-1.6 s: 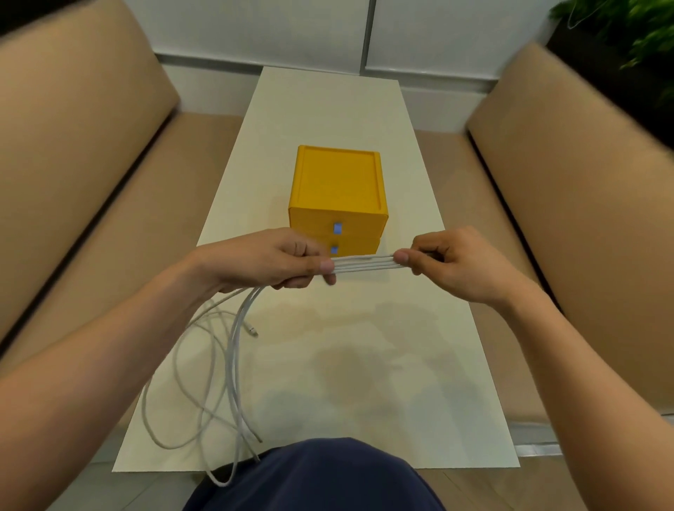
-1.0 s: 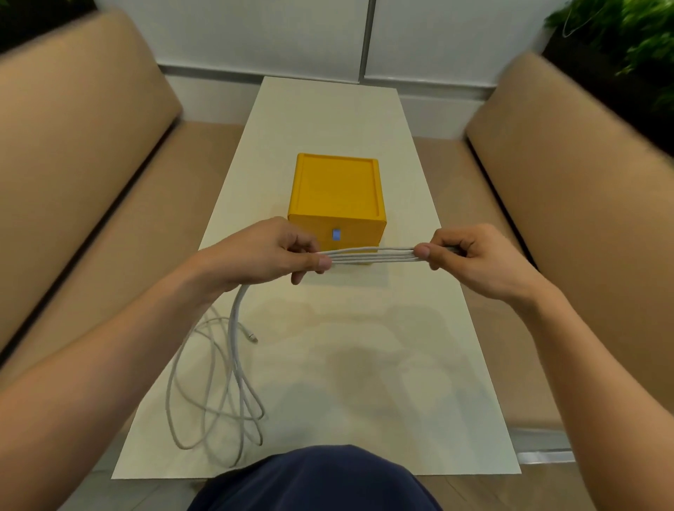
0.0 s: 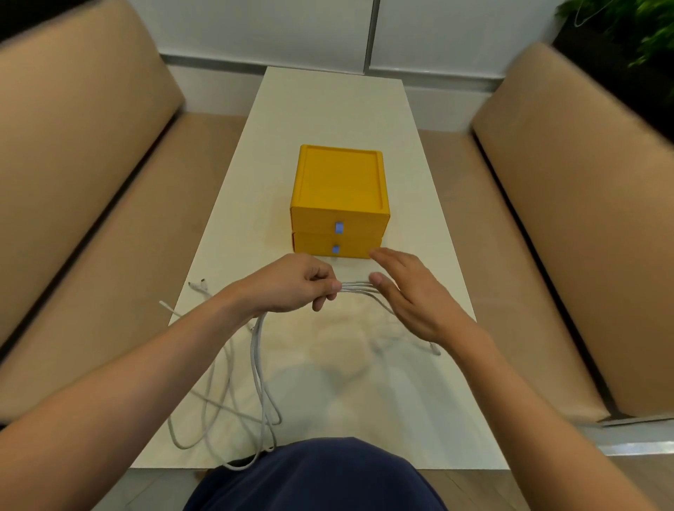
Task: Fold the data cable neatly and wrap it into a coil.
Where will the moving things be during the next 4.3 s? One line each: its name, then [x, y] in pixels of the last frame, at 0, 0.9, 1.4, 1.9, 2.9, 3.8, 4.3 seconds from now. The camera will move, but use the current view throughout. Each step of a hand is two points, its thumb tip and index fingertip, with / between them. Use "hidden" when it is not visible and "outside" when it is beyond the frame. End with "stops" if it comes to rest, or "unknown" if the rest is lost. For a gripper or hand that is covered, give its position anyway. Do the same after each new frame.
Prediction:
bundle of white data cables: [353, 287] [344, 265] [369, 227] [360, 255] [351, 258] [360, 266] [361, 275]
left hand: [342, 280]/[334, 301] [332, 266]/[329, 269] [359, 229]/[348, 234] [331, 278]/[331, 279] [314, 253]/[305, 265] [327, 264]/[313, 272] [322, 275]/[312, 281]
right hand: [376, 273]/[371, 253] [357, 261]/[370, 274] [391, 225]/[402, 243] [405, 237]/[417, 254] [397, 253]/[396, 272] [403, 258]/[401, 265] [408, 272]/[399, 278]

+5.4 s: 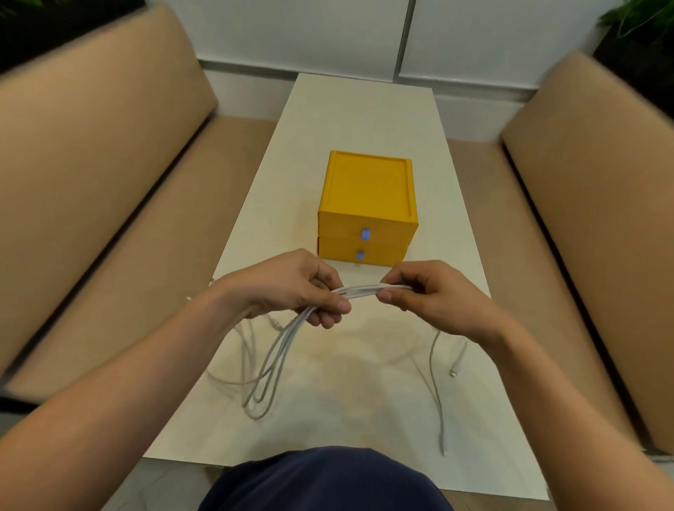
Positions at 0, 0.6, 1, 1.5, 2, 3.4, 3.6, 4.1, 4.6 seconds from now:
bundle of white data cables: [360, 291] [372, 296] [376, 295] [383, 274] [387, 275] [373, 291] [379, 292] [365, 274] [339, 290]
left hand: [351, 307]/[345, 307] [353, 304]/[353, 312] [358, 289]/[346, 314] [349, 268]/[325, 292] [363, 270]/[345, 294] [354, 287]/[336, 307] [359, 284]/[343, 308] [332, 264]/[311, 280] [310, 292]/[302, 305]
right hand: [377, 291]/[380, 299] [394, 287]/[400, 293] [402, 287]/[409, 294] [422, 277]/[430, 281] [421, 271]/[421, 273] [394, 283]/[403, 294] [405, 284]/[408, 291] [402, 271]/[413, 281] [374, 282]/[389, 297]

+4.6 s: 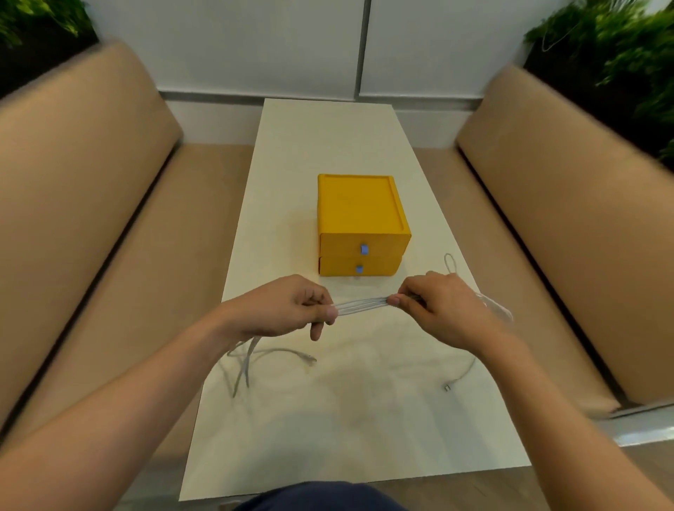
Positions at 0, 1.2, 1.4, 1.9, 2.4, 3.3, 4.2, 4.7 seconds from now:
bundle of white data cables: [361, 306] [376, 314] [396, 301] [395, 296] [370, 319] [363, 307] [357, 300] [369, 289]
left hand: [338, 311]/[331, 325] [365, 317]/[359, 330] [383, 304]/[367, 319] [370, 298]/[359, 320] [351, 312]/[342, 333] [349, 300]/[343, 315] [337, 309]/[329, 322] [338, 292]/[332, 303]
right hand: [392, 294]/[404, 305] [388, 308]/[400, 313] [411, 295]/[422, 301] [423, 288]/[431, 292] [367, 325]/[354, 307] [380, 304]/[389, 315] [386, 292]/[391, 301] [403, 283]/[407, 295]

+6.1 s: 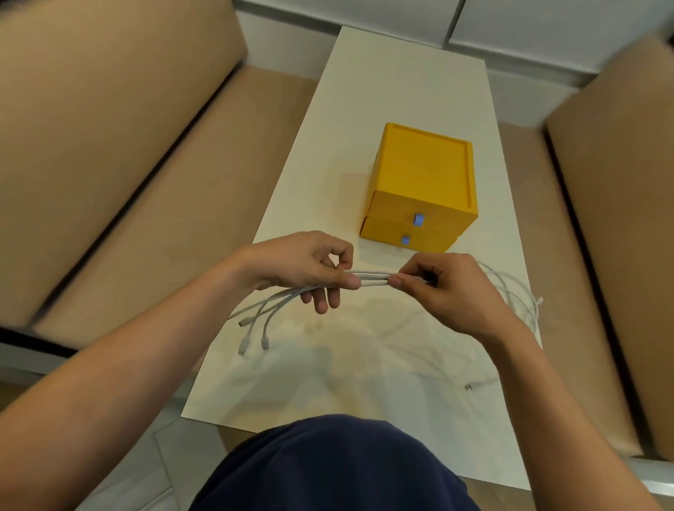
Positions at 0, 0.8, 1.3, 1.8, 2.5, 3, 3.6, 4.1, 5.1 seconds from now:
bundle of white data cables: [374, 278] [387, 266] [392, 281] [359, 271] [362, 271] [369, 274] [367, 273] [364, 272] [378, 249]
left hand: [360, 280]/[339, 277] [355, 260]/[344, 270] [342, 278]/[344, 285] [345, 268]/[348, 274] [353, 286]/[343, 288] [347, 274]/[341, 290] [345, 271]/[334, 288] [356, 278]/[342, 274] [360, 253]/[363, 248]
right hand: [392, 276]/[398, 285] [418, 268]/[424, 277] [432, 283]/[439, 291] [363, 278]/[358, 261] [372, 267]/[390, 280] [394, 270]/[401, 285] [388, 275]/[396, 283] [366, 277]/[369, 289] [398, 239]/[398, 259]

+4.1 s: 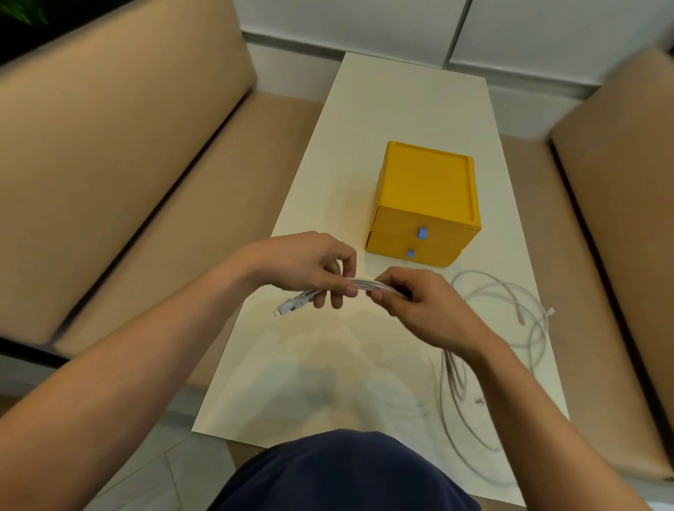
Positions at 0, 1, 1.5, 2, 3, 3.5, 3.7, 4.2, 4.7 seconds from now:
bundle of white data cables: [368, 284] [380, 262] [383, 263] [379, 266] [387, 266] [384, 276] [394, 265] [400, 270] [389, 279]
left hand: [360, 290]/[346, 287] [363, 266]/[366, 261] [360, 259]/[361, 266] [357, 269]/[359, 276] [366, 271]/[370, 290] [379, 284]/[390, 298] [389, 270]/[389, 293] [392, 274]/[393, 301] [383, 292]/[381, 314]
right hand: [369, 289]/[373, 301] [400, 252]/[400, 272] [405, 254]/[399, 263] [400, 255]/[396, 266] [404, 265]/[401, 268] [394, 262]/[400, 281] [394, 243]/[417, 274] [415, 262]/[408, 262] [400, 266]/[412, 283]

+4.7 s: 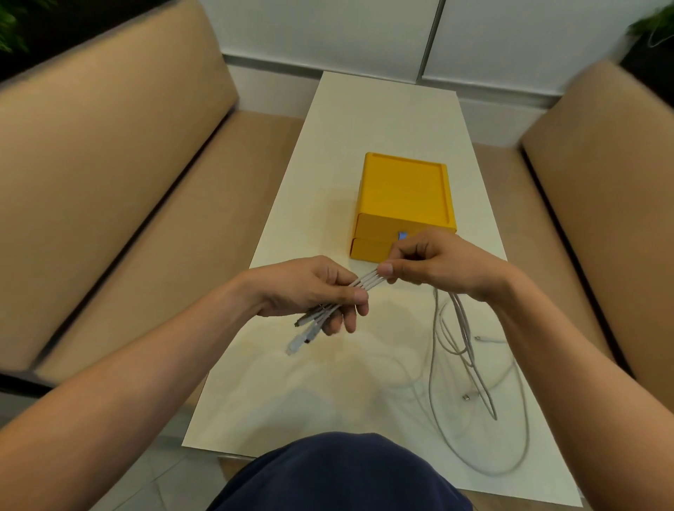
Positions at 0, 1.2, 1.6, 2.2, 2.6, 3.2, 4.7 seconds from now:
bundle of white data cables: [370, 280] [381, 237] [390, 242] [386, 232] [391, 256] [360, 249] [334, 270]
left hand: [364, 293]/[364, 314] [375, 263]/[393, 280] [382, 243]/[406, 273] [391, 252]/[419, 270] [385, 278]/[414, 301] [380, 228]/[406, 237] [346, 239]/[359, 218]
right hand: [378, 267]/[391, 283] [386, 256]/[375, 249] [410, 249]/[390, 247] [403, 235]/[405, 209] [419, 239]/[385, 247] [371, 267]/[342, 248] [350, 297]/[344, 309]

